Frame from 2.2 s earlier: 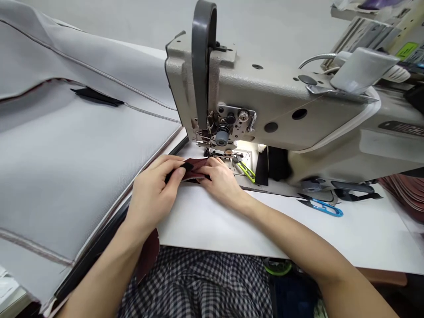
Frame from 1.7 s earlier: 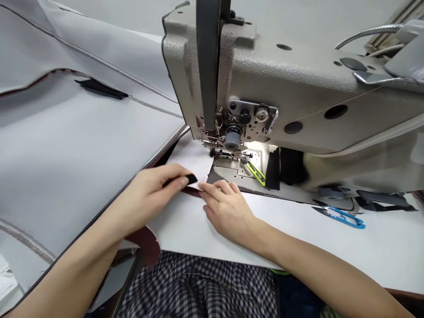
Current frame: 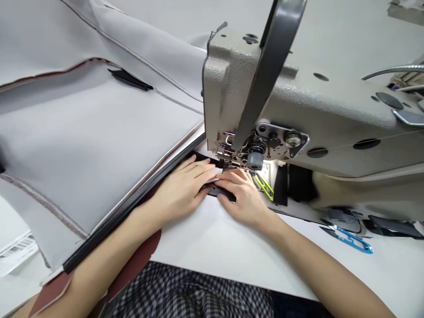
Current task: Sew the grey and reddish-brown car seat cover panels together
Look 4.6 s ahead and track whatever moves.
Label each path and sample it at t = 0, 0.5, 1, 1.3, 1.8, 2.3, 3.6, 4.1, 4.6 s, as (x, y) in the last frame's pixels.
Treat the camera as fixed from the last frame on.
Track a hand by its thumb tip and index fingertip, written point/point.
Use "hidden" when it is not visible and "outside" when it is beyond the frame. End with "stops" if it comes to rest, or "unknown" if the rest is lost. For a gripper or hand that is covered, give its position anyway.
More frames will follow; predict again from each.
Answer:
grey and reddish-brown car seat cover: (103, 128) (99, 129) (102, 126) (108, 120) (111, 119) (108, 119) outside outside outside
left hand: (210, 180)/(218, 174) (207, 181)/(211, 184) (203, 176)/(212, 183) (208, 165)/(217, 170) (209, 163)/(218, 166) (208, 162)/(217, 167) (76, 148)/(57, 141) (78, 168)/(83, 155) outside
right hand: (221, 192)/(212, 188) (220, 179)/(213, 184) (230, 186)/(216, 179) (229, 184)/(217, 176) (230, 184)/(216, 177) (230, 185)/(217, 177) (209, 211)/(194, 205) (193, 237)/(172, 230) (22, 260)/(51, 196)

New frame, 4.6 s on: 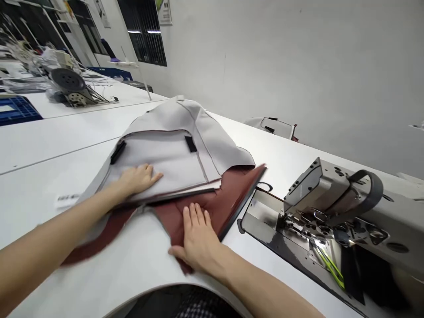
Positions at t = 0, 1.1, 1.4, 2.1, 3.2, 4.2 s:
grey and reddish-brown car seat cover: (169, 168) (179, 195) (189, 190) (205, 197) (216, 207) (216, 221)
left hand: (162, 176)/(152, 175) (220, 155)/(209, 158) (240, 188)/(238, 184) (270, 225)/(270, 225) (269, 235)/(271, 239) (278, 218)/(276, 217)
right hand: (168, 251)/(184, 211) (217, 272)/(213, 266) (221, 274)/(218, 270) (267, 269)/(256, 244) (261, 269)/(258, 256) (282, 251)/(275, 241)

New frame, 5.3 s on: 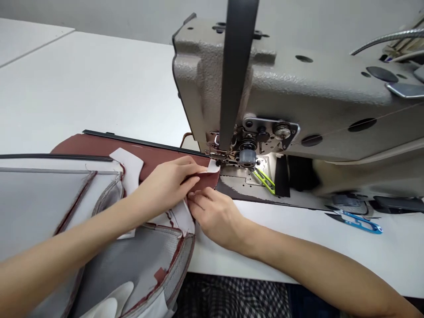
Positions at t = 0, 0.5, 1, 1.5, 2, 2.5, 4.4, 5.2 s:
grey and reddish-brown car seat cover: (86, 216) (97, 217) (100, 210) (101, 237) (93, 221) (105, 217) (102, 242) (68, 161)
left hand: (199, 175)/(209, 173) (205, 182)/(210, 183) (203, 176)/(209, 179) (199, 178)/(210, 174) (199, 179)/(212, 180) (204, 176)/(210, 181) unknown
right hand: (193, 208)/(188, 205) (198, 219)/(194, 213) (203, 206)/(198, 199) (209, 188)/(206, 188) (216, 195)/(209, 188) (224, 188)/(213, 182) (225, 191)/(215, 193) (226, 208)/(220, 211)

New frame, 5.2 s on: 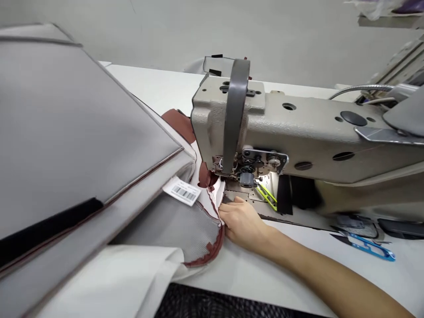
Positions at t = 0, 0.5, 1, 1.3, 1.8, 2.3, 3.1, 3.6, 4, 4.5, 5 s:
grey and reddish-brown car seat cover: (99, 177) (135, 179) (139, 178) (136, 179) (130, 181) (127, 183) (136, 186) (137, 184) (134, 184) (136, 184) (132, 184)
right hand: (229, 223)/(223, 226) (221, 216)/(218, 222) (223, 215)/(223, 225) (225, 208)/(223, 220) (225, 205)/(226, 214) (229, 199)/(225, 206) (228, 202)/(225, 204) (221, 197)/(222, 196) (224, 200)/(221, 198) (223, 193)/(223, 199) (227, 196)/(222, 201)

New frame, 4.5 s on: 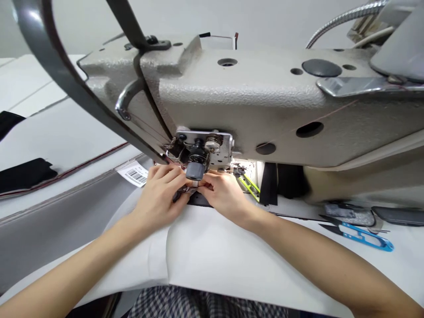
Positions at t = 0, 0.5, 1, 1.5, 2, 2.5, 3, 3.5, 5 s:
grey and reddish-brown car seat cover: (83, 185) (87, 185) (84, 189) (84, 187) (96, 182) (87, 177) (92, 176) (90, 175) (84, 178)
left hand: (190, 189)/(189, 188) (187, 196)/(195, 192) (190, 198)/(189, 194) (193, 190)/(194, 186) (183, 202)/(196, 186) (181, 190)/(197, 181) (184, 184)/(194, 186) (185, 180)/(192, 186) (198, 185)/(200, 179)
right hand: (201, 187)/(201, 194) (205, 191)/(201, 196) (208, 189)/(198, 184) (210, 187)/(202, 183) (210, 185)/(201, 181) (209, 193)/(197, 187) (211, 185)/(200, 180) (211, 185)/(203, 180) (137, 241)/(138, 230)

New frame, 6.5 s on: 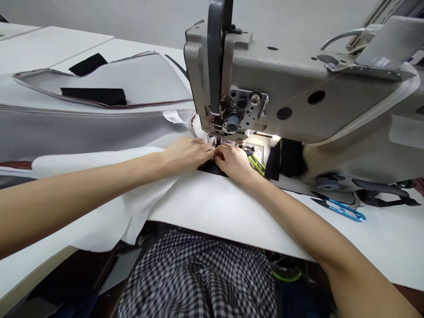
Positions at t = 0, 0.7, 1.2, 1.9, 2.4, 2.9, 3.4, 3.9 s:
grey and reddish-brown car seat cover: (103, 133) (114, 126) (118, 124) (117, 123) (115, 121) (98, 130) (49, 105) (20, 119)
left hand: (201, 155)/(207, 155) (204, 160)/(213, 155) (207, 156)/(211, 153) (209, 151)/(210, 150) (208, 154)/(212, 152) (209, 155)/(210, 154) (150, 124)/(151, 133) (80, 137)/(92, 152)
right hand: (220, 158)/(214, 158) (221, 162)/(209, 161) (221, 159)/(212, 156) (221, 158)/(215, 155) (223, 159)/(216, 159) (222, 158)/(214, 160) (221, 160)/(214, 161) (217, 167)/(212, 167)

